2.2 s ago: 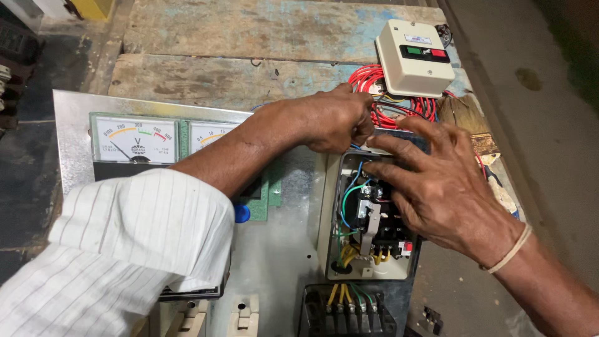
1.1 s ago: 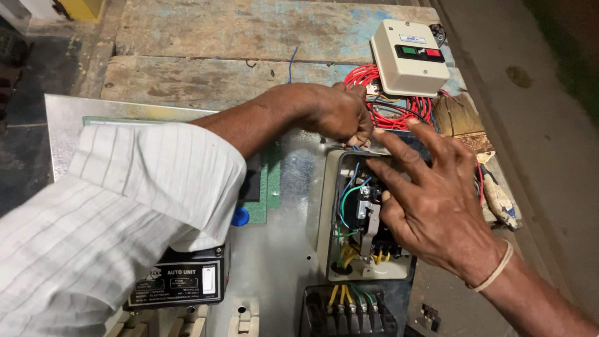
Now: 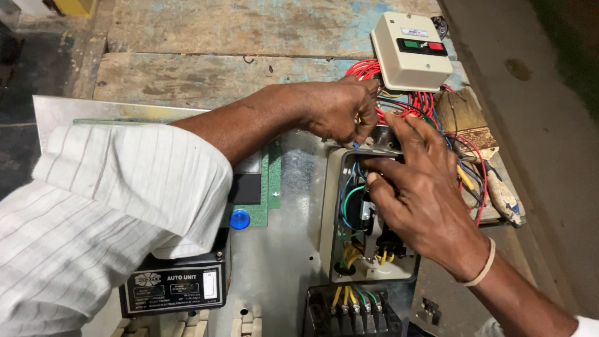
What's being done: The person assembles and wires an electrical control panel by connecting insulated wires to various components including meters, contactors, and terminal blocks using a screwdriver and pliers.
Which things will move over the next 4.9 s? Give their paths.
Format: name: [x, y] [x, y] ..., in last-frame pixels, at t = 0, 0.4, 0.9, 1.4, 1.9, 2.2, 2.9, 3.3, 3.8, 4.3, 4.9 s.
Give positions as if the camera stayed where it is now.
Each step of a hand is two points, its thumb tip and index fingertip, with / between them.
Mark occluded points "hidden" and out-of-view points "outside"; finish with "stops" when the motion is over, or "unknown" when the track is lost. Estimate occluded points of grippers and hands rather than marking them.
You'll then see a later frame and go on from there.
left hand: [345, 145]/[355, 145] [343, 143]/[353, 142] [340, 143]/[350, 145] [342, 149]/[349, 149] [343, 149]/[351, 147] [352, 146]/[361, 141] [345, 142]/[351, 141] [346, 140]/[348, 138] stops
right hand: [376, 183]/[369, 163] [367, 186]/[359, 168] [366, 183]/[364, 167] [373, 194]/[363, 167] [362, 195]/[362, 164] [361, 199]/[360, 164] [356, 222]/[360, 171] [357, 222]/[361, 171] [357, 235]/[355, 180] [343, 211]/[356, 167] [343, 202]/[348, 179]

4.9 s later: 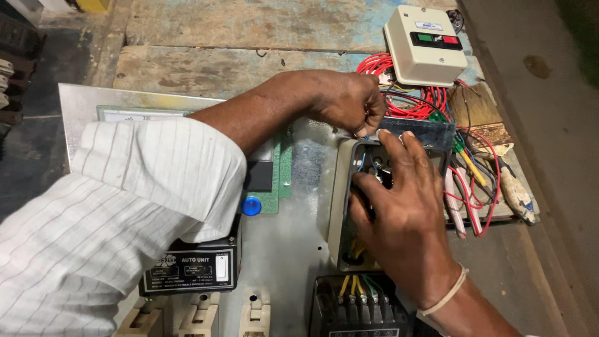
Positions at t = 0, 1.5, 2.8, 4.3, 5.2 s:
metal electrical control panel: [261, 256] [256, 247] [257, 249] [251, 246] [250, 248]
blue insulated wire: [363, 137] [325, 91] [333, 80] [299, 160] [301, 165]
blue insulated wire: hidden [313, 99] [357, 18] [303, 138] [303, 140]
left hand: [353, 133]/[359, 136] [305, 257]/[337, 211] [354, 253]/[378, 210] [262, 267]/[253, 282] [250, 284]/[244, 277]
right hand: [353, 199]/[359, 176] [351, 103]/[350, 100] [328, 54]/[328, 65] [275, 211]/[283, 203] [286, 220]/[280, 202]

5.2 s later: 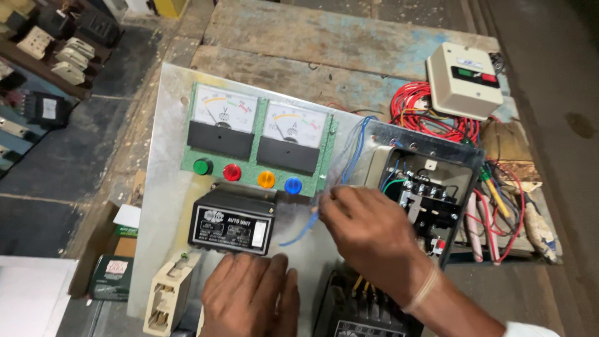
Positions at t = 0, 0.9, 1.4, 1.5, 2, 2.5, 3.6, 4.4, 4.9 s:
metal electrical control panel: [292, 237] [298, 236] [288, 232] [293, 225] [297, 210] [303, 212] [288, 309] [366, 199] [348, 207]
blue insulated wire: [348, 168] [321, 141] [321, 141] [321, 141] [321, 141] [321, 141] [321, 141] hidden hidden
blue insulated wire: [356, 145] [412, 84] stops
left hand: [287, 271]/[283, 263] [308, 296]/[313, 271] [324, 319]/[337, 293] [330, 317]/[347, 291] outside/[363, 334] outside outside [536, 145]/[545, 99] unknown
right hand: [328, 217]/[326, 199] [486, 209]/[495, 188] [436, 278]/[433, 275] [442, 271]/[428, 265] [455, 247]/[444, 254] [463, 235]/[455, 248] [565, 287]/[536, 272] [398, 161]/[391, 155] [361, 160]/[359, 167]

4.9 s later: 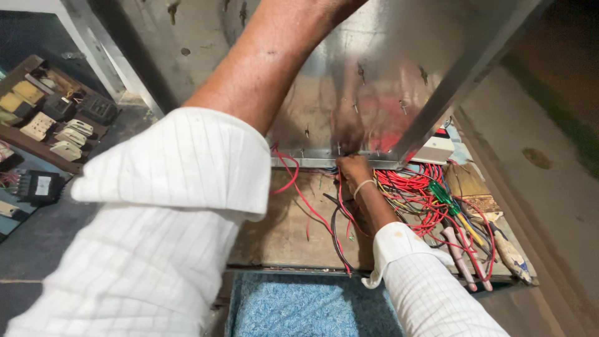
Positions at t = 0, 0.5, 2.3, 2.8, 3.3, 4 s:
blue insulated wire: hidden [327, 177] [317, 128] [307, 140] [297, 147] [319, 92]
right hand: [339, 161]/[338, 167] [343, 159]/[340, 160] [331, 129]/[344, 124] [324, 152]/[323, 145] [325, 149]/[315, 147] [323, 89]/[315, 99]

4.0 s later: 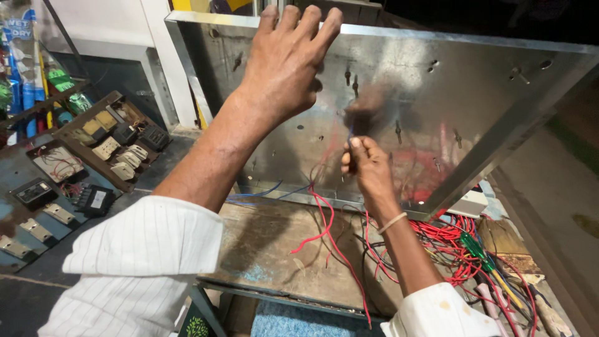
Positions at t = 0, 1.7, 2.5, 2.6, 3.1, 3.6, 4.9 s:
metal electrical control panel: [360, 117] [354, 117] [354, 124] [354, 124] [355, 123] [357, 120] [314, 202]
blue insulated wire: [350, 142] [276, 187] [302, 152] [303, 150] [310, 144] [300, 141] hidden
left hand: [313, 80]/[336, 12] [306, 70]/[318, 42] [303, 73]/[329, 33] unknown
right hand: [354, 140]/[346, 148] [291, 186]/[282, 180] [312, 153]/[311, 151] [314, 152]/[315, 150] [315, 149]/[315, 147] [306, 150]/[305, 150] [299, 201]/[304, 198]

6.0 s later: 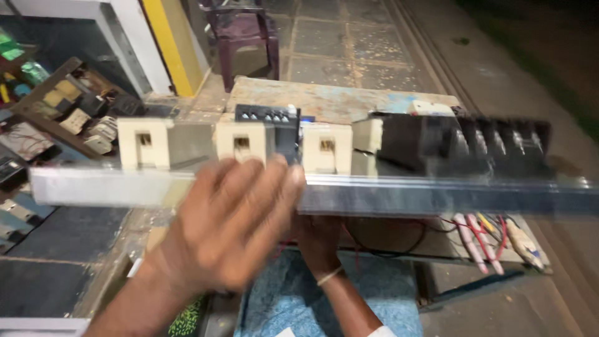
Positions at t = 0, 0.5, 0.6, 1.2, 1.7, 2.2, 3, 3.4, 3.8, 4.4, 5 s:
metal electrical control panel: [318, 173] [385, 123] [390, 125] [398, 138] [396, 143] [362, 190] [327, 231] [327, 226] [325, 223] [338, 222] [331, 220]
blue insulated wire: hidden [318, 227] [319, 228] [376, 205] hidden hidden hidden hidden hidden hidden hidden
left hand: [287, 204]/[293, 173] [310, 101]/[346, 62] [313, 106]/[348, 66] [345, 133]/[352, 94] [345, 144]/[341, 108] [319, 228]/[313, 182] outside/[310, 323] outside/[307, 316] outside/[305, 317] [392, 302]/[385, 272] [429, 276]/[416, 239]
right hand: [300, 203]/[300, 195] [329, 231]/[327, 227] [330, 234]/[329, 230] [361, 236]/[355, 232] [382, 248]/[385, 233] [529, 269]/[546, 213] outside/[478, 308] outside/[442, 303] outside/[439, 295] [504, 288]/[511, 266] [478, 222]/[486, 213]

